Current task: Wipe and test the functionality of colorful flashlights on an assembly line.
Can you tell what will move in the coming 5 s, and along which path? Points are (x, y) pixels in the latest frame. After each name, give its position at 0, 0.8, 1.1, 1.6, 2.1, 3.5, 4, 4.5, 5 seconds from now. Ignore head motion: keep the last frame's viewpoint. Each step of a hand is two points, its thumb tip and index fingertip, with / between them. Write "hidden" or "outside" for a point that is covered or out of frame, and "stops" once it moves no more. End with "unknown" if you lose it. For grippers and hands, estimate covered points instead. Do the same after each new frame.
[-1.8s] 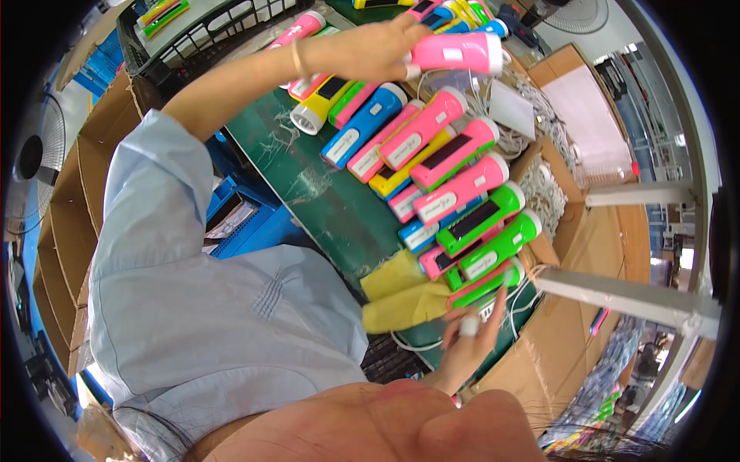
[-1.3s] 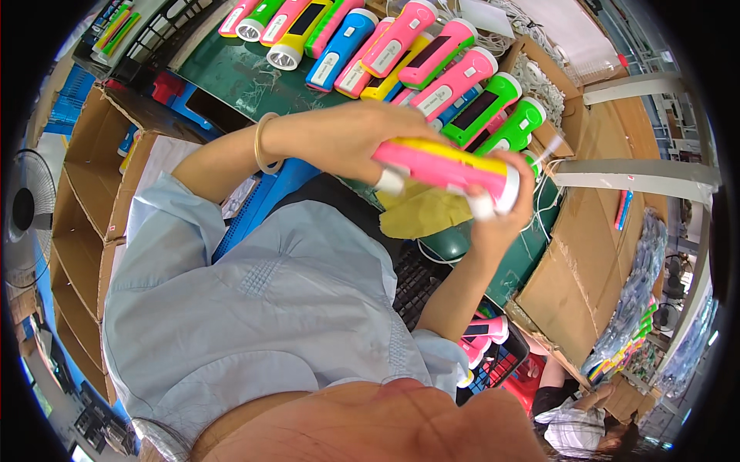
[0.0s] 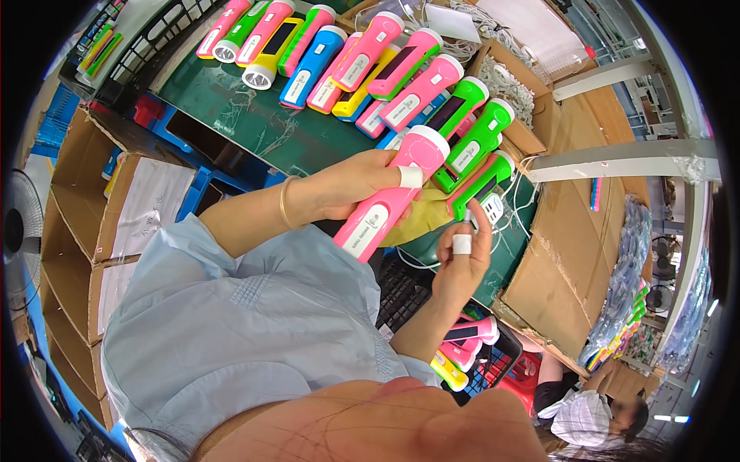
pink and yellow flashlight: (391, 194) (401, 137) (384, 86) (384, 148) (368, 138) (379, 159) (383, 132) (401, 160) (582, 239)
white USB charging cable: (467, 219) (449, 212) (435, 197) (400, 184) (409, 226) (413, 167) (474, 199) (448, 223) (553, 242)
left hand: (423, 174)/(423, 184) (428, 144)/(417, 92) (422, 106)/(390, 47) (416, 119)/(420, 133) (342, 80)/(401, 103) (403, 153)/(396, 133) (407, 149)/(399, 110) (380, 84)/(430, 123) (403, 21)/(396, 1)
right hand: (461, 227)/(473, 203) (451, 214)/(447, 195) (436, 199)/(435, 188) (400, 190)/(400, 180) (344, 252)/(340, 228) (410, 168)/(415, 180) (469, 202)/(476, 178) (399, 181)/(400, 166) (574, 243)/(571, 233)

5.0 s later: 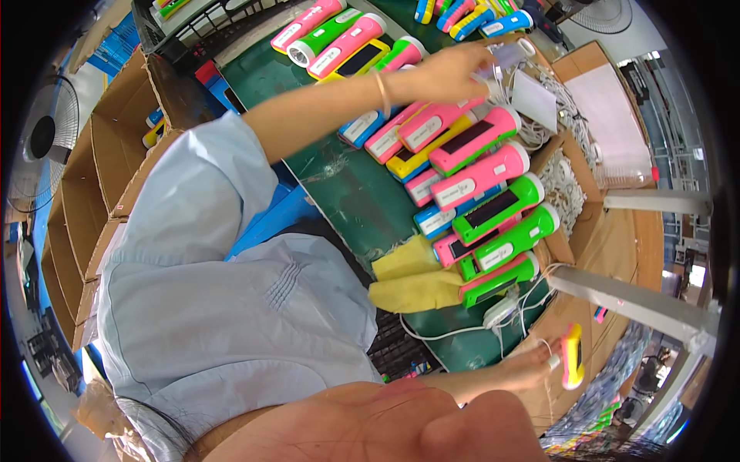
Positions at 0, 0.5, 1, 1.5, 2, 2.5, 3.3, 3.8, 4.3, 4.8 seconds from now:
pink and yellow flashlight: (572, 356) (568, 380) (561, 404) (555, 425) stops
blue and green flashlight: hidden hidden (451, 127) (378, 278) (413, 257) (452, 146) (435, 224) (423, 223) (415, 227) (415, 234)
white USB charging cable: (546, 349) (526, 307) (499, 270) (478, 255) (436, 291) (461, 284) (427, 267) (430, 307) (432, 303) (438, 275)
left hand: (493, 89)/(493, 62) outside (414, 75)/(411, 105) (394, 303)/(411, 289) (450, 230)/(449, 254) (472, 161)/(463, 76) (459, 205)/(472, 208) (428, 162)/(472, 205) (401, 204)/(460, 223) (439, 252)/(447, 205)
right hand: (563, 359)/(565, 346) (530, 310)/(524, 304) (499, 252)/(521, 231) (429, 256)/(447, 243) (438, 295)/(442, 276) (458, 287)/(465, 274) (430, 275)/(437, 268) (368, 299)/(367, 294) (373, 252)/(417, 248) (436, 280)/(422, 276)

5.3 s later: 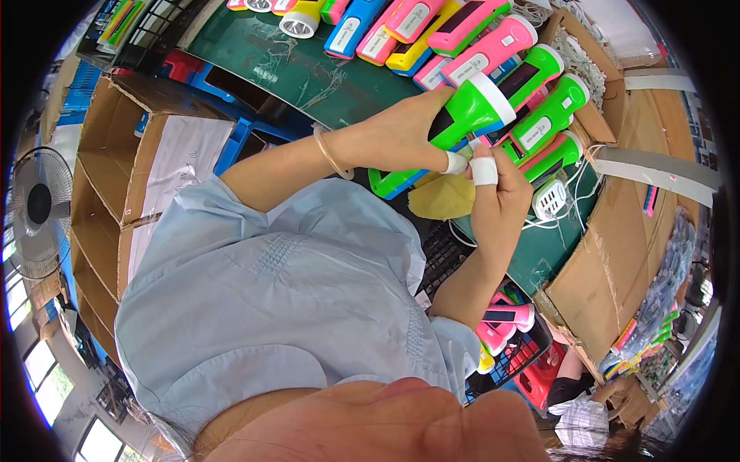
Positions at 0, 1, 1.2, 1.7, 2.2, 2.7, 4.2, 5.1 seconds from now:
blue and yellow flashlight: hidden hidden hidden hidden (492, 4) (411, 204) (445, 101) (460, 148)
white USB charging cable: (478, 148) (533, 150) (626, 265) (586, 230) (541, 132) (509, 165) (452, 136) (496, 214)
right hand: (475, 154)/(473, 166) (539, 174)/(527, 165) (612, 262)/(642, 257) (582, 235)/(573, 218) (537, 132)/(559, 111) (476, 167)/(486, 161) (461, 145)/(467, 131) (413, 174)/(452, 155)

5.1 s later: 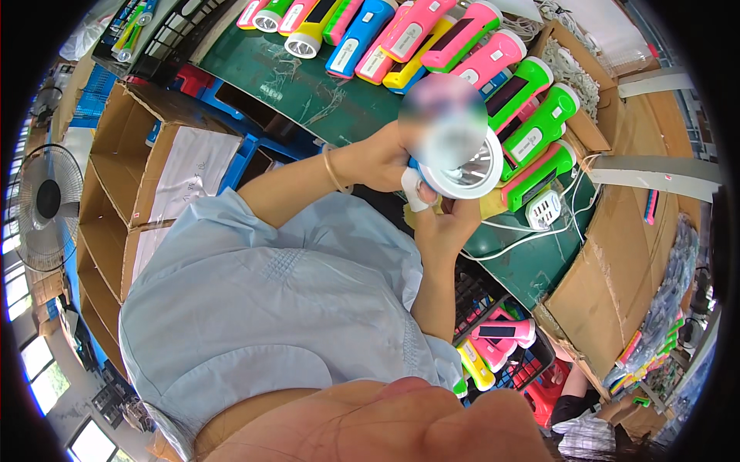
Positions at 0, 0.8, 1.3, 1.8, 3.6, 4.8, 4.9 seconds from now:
blue and yellow flashlight: (449, 159) (422, 135) (423, 128) hidden hidden hidden hidden
green and pink flashlight: hidden hidden hidden hidden (438, 159) (455, 52) (453, 58)
white USB charging cable: (488, 224) (461, 168) (439, 145) (552, 189) (478, 190) (494, 184) (490, 178)
left hand: (426, 203)/(466, 136) (436, 159)/(427, 77) (431, 153)/(420, 84) outside (473, 139)/(475, 156) (477, 52)/(450, 10) (481, 64)/(449, 18)
right hand: (406, 187)/(444, 168) (461, 168)/(452, 175) (437, 144)/(445, 156) (538, 205)/(555, 185) (459, 201)/(462, 187) (493, 187)/(494, 178) (489, 182)/(493, 173)

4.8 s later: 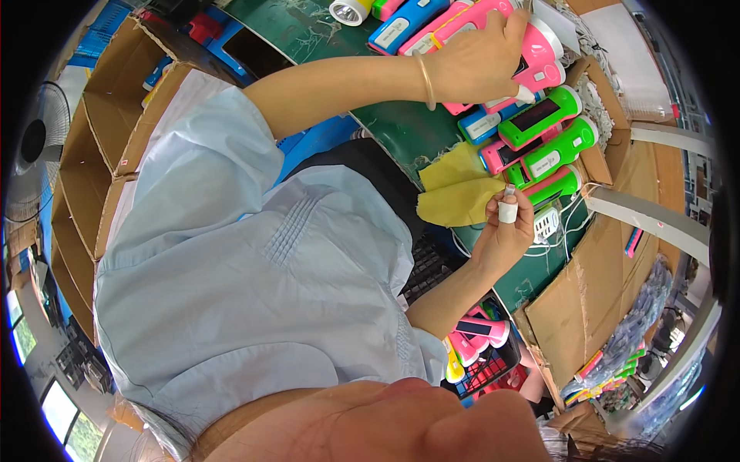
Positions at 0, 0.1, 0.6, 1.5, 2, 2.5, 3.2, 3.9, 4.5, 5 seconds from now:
green and pink flashlight: (509, 64) (502, 67) (482, 128) (479, 117) (470, 127) (468, 136) hidden hidden hidden hidden
pink and blue flashlight: hidden hidden hidden hidden hidden hidden hidden (551, 17) (513, 306) (467, 159)
white USB charging cable: (510, 193) (508, 187) (480, 169) (486, 184) (493, 187) (491, 157) (544, 240) (542, 191) (566, 216) (495, 192)
left hand: (530, 71)/(517, 25) (528, 81)/(509, 29) (523, 108)/(523, 112) (495, 84)/(509, 104) (487, 143)/(499, 98) (471, 165)/(484, 105) outside outside (447, 104)/(467, 154) (503, 141)/(503, 162)
right hand: (508, 196)/(510, 187) (507, 190)/(511, 183) (475, 183)/(482, 169) (473, 180)/(481, 171) (494, 188)/(480, 191) (493, 163)/(487, 176) (541, 240)/(563, 231) (568, 190)/(557, 159) (554, 239)/(551, 222) (486, 193)/(499, 176)

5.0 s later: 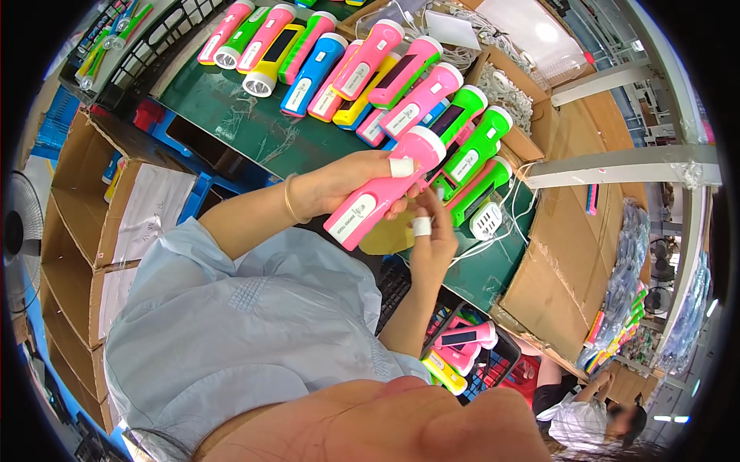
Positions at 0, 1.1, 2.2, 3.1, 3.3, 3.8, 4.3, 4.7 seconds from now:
pink and blue flashlight: (385, 188) (403, 139) (391, 158) (384, 157) (374, 152) hidden hidden hidden
blue and green flashlight: hidden hidden hidden hidden hidden hidden outside (510, 285)
white USB charging cable: (425, 208) (415, 182) (405, 200) (405, 166) (397, 170) (471, 210) (451, 214) (519, 210)
left hand: (410, 161)/(419, 179) (414, 105)/(432, 115) (409, 152)/(412, 133) (391, 182)/(382, 125) (377, 160)/(366, 105) outside outside (373, 176)/(401, 235)
right hand: (417, 212)/(426, 192) (421, 189)/(429, 180) (397, 198)/(406, 176) (399, 168)/(407, 182) (413, 179)/(414, 182) (466, 214)/(478, 195) (456, 207)/(446, 197) (486, 228)/(475, 205)

